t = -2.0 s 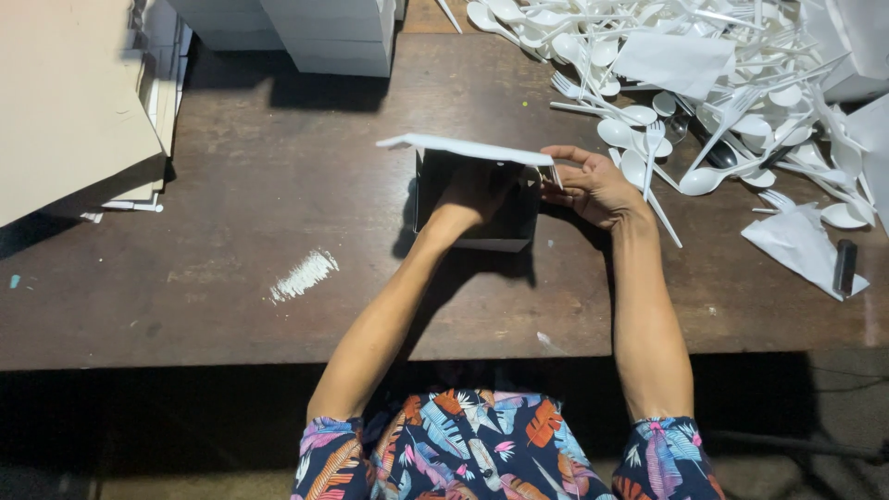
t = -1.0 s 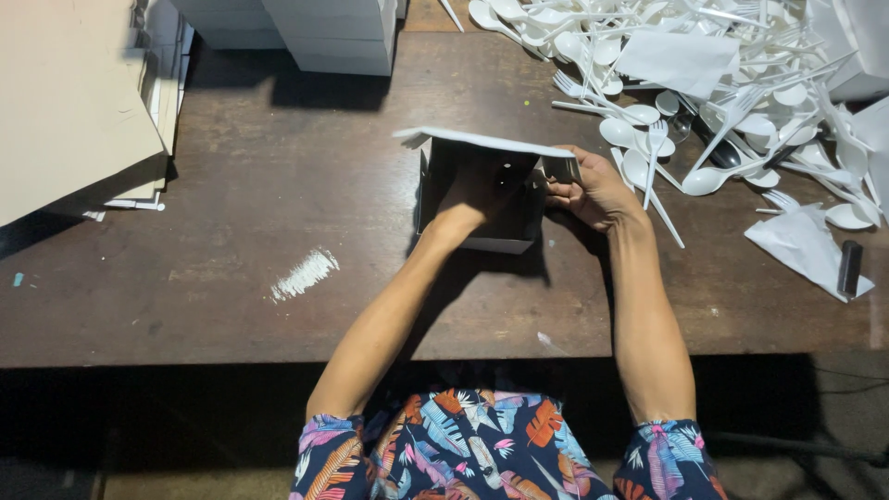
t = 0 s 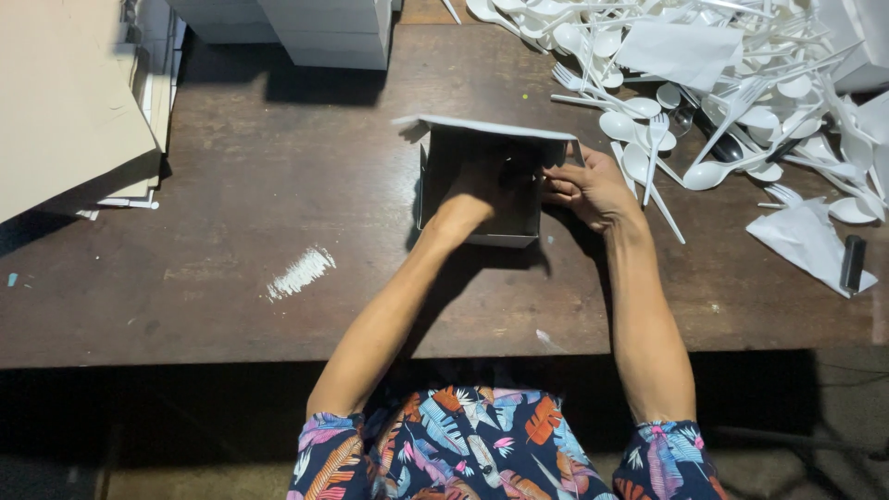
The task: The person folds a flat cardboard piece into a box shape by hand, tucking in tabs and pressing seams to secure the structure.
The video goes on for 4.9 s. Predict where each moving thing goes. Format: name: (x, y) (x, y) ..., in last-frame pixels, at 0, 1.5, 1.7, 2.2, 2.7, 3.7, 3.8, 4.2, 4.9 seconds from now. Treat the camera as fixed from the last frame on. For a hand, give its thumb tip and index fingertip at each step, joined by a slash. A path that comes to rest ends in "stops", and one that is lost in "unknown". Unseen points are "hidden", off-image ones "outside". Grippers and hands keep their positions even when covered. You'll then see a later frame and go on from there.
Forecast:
white cardboard box with scalloped lid: (483, 183) (488, 176) (481, 191) (477, 189) (491, 160) (493, 173) stops
left hand: (528, 178)/(519, 158) (478, 161)/(474, 161) (409, 189)/(409, 175) (449, 151)/(448, 124) (441, 125)/(428, 117) (418, 188)/(430, 195) (419, 189)/(431, 198) (424, 185)/(434, 201) (426, 189)/(432, 209)
right hand: (543, 171)/(550, 154) (551, 180)/(561, 130) (605, 198)/(618, 151) (448, 277)/(432, 230) (433, 168)/(438, 168) (441, 182)/(446, 180) (439, 182)/(445, 180) (441, 182)/(444, 182) (442, 181)/(446, 191)

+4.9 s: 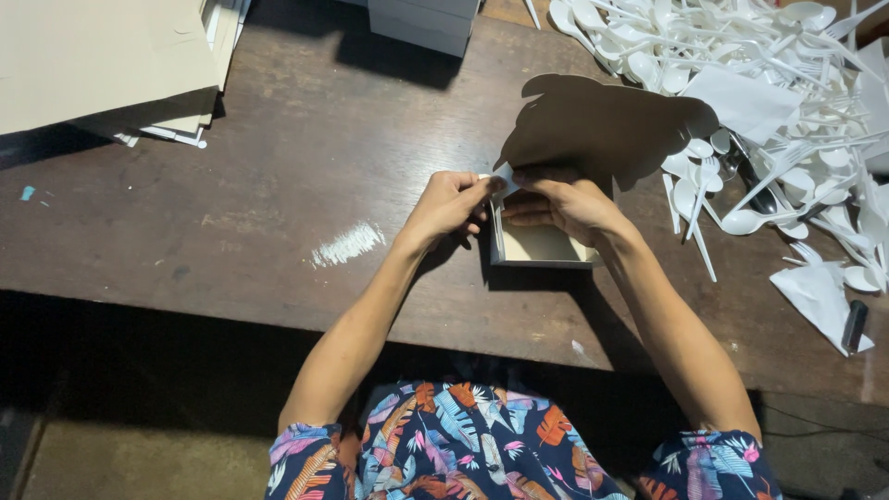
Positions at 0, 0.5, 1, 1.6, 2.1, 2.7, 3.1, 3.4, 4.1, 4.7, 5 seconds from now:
white cardboard box with scalloped lid: (567, 181) (566, 185) (560, 184) (551, 208) (559, 213) (557, 208) (550, 187) (555, 165) (565, 155) (580, 166) (568, 168)
left hand: (497, 182)/(495, 203) (499, 186)/(497, 205) (498, 185)/(491, 202) (484, 177)/(494, 191) (510, 182)/(503, 162) (511, 187)/(501, 161) (503, 148)/(506, 132) (508, 110)/(508, 114) (689, 191)/(644, 173) (648, 152)/(649, 144) (642, 165)/(645, 153)
right hand: (512, 177)/(505, 188) (511, 179)/(501, 189) (513, 175)/(502, 196) (507, 177)/(498, 192) (516, 175)/(488, 181) (505, 185)/(495, 165) (605, 245)/(609, 219) (604, 183)/(645, 141) (621, 157)/(642, 135) (648, 155)/(658, 145) (652, 160)/(652, 151)

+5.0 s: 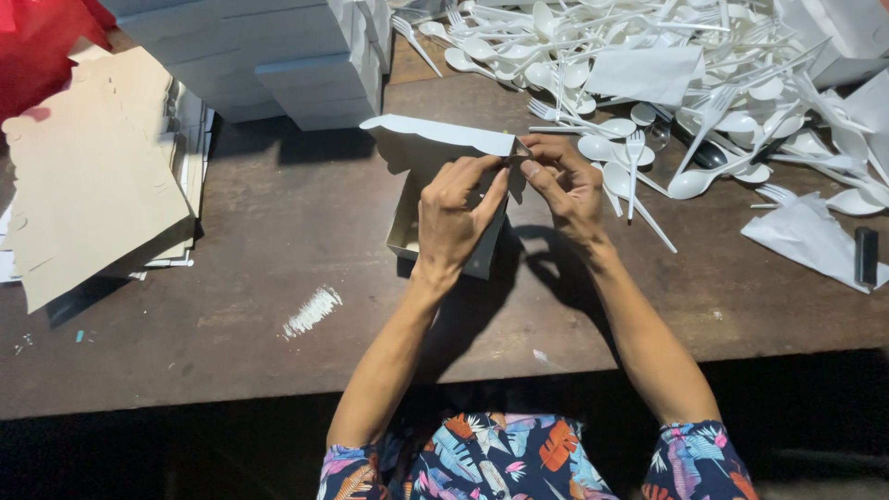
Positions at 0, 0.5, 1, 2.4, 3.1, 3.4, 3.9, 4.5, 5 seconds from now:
white cardboard box with scalloped lid: (449, 194) (446, 194) (445, 195) (442, 197) (446, 190) (443, 194) (439, 196) (478, 197) (471, 202)
left hand: (506, 172)/(503, 162) (505, 175)/(504, 163) (505, 177)/(504, 165) (504, 171)/(505, 168) (496, 169)/(496, 166) (491, 177)/(489, 176) (498, 189)/(490, 186) (445, 215)/(430, 208) (419, 174)/(408, 158)
right hand: (526, 163)/(526, 154) (524, 162)/(524, 153) (523, 162)/(524, 152) (525, 162)/(525, 156) (520, 168)/(518, 161) (524, 172)/(520, 159) (515, 179)/(521, 163) (554, 145)/(558, 136) (436, 219)/(441, 209)

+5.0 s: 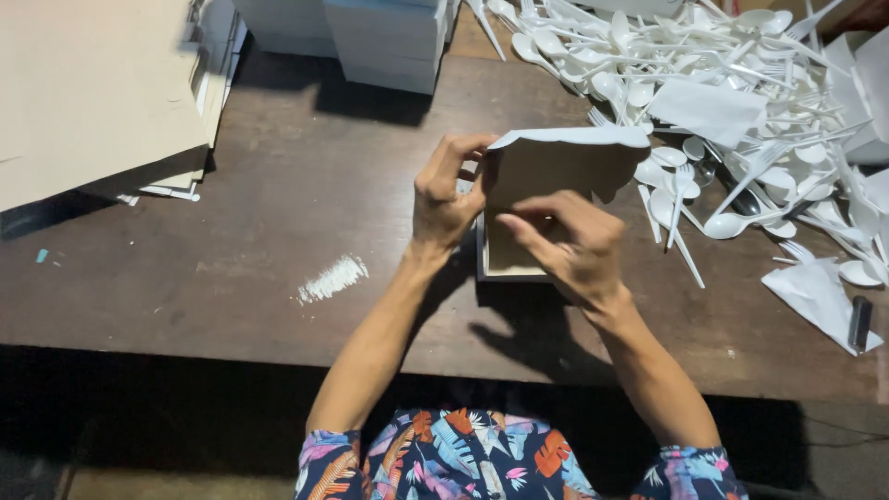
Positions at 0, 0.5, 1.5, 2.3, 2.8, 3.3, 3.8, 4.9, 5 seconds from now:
white cardboard box with scalloped lid: (549, 201) (533, 201) (546, 208) (553, 198) (554, 199) (559, 195) (561, 196) (560, 187) (559, 187)
left hand: (497, 160)/(496, 140) (486, 160)/(492, 143) (507, 165)/(508, 156) (506, 166)/(505, 156) (503, 161)/(505, 152) (510, 173)/(512, 163) (506, 173)/(516, 162) (515, 177)/(517, 164) (515, 178)/(517, 165)
right hand: (514, 212)/(523, 202) (519, 143)/(518, 145) (519, 175)/(526, 174) (525, 176)/(523, 170) (524, 173)/(526, 164) (515, 179)/(526, 160) (530, 177)/(535, 168) stops

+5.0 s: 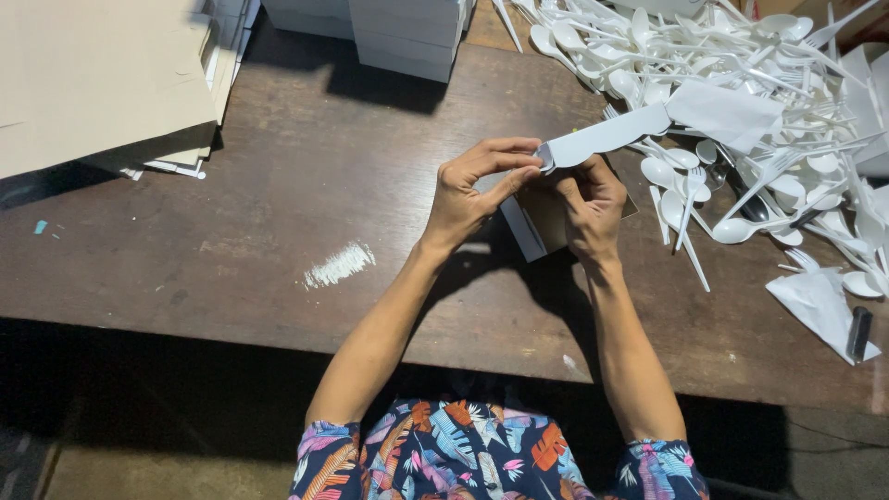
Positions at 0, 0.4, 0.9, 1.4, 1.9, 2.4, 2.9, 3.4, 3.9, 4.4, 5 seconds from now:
white cardboard box with scalloped lid: (581, 183) (584, 189) (582, 191) (599, 206) (603, 211) (593, 213) (587, 212) (565, 195) (567, 195) (571, 190) (556, 193)
left hand: (538, 171)/(542, 159) (540, 173)/(545, 158) (543, 175)/(544, 149) (537, 187)/(542, 147) (536, 194)/(551, 166) (527, 204)/(548, 179) (533, 264)/(571, 185) (531, 255)/(534, 166) (554, 241)/(555, 163) (557, 219)/(563, 159) (533, 228)/(545, 165)
right hand: (555, 168)/(555, 160) (556, 171)/(559, 161) (553, 169)/(564, 159) (625, 210)/(637, 204) (663, 202)/(687, 154) (655, 237)/(648, 194) (639, 263)/(667, 194) (624, 173)/(637, 157) (609, 181)/(623, 168) (543, 242)/(616, 167) (549, 253)/(627, 146)

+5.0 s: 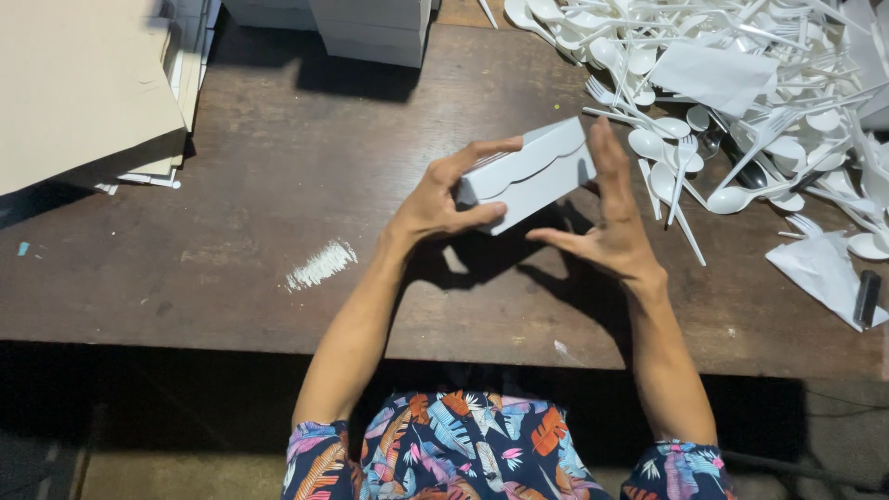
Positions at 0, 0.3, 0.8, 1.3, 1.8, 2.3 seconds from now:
white cardboard box with scalloped lid: (528, 175) (517, 197) (513, 169) (536, 193) (541, 217) (550, 172)
left hand: (507, 213)/(516, 147) (490, 217)/(511, 154) (448, 145)/(471, 99) (478, 149)/(483, 107) (472, 135)/(483, 124) (507, 174)/(467, 122)
right hand: (529, 237)/(599, 119) (549, 230)/(578, 144) (580, 238)/(579, 157) (626, 184)/(583, 122) (624, 156)/(573, 166) (646, 148)/(623, 122)

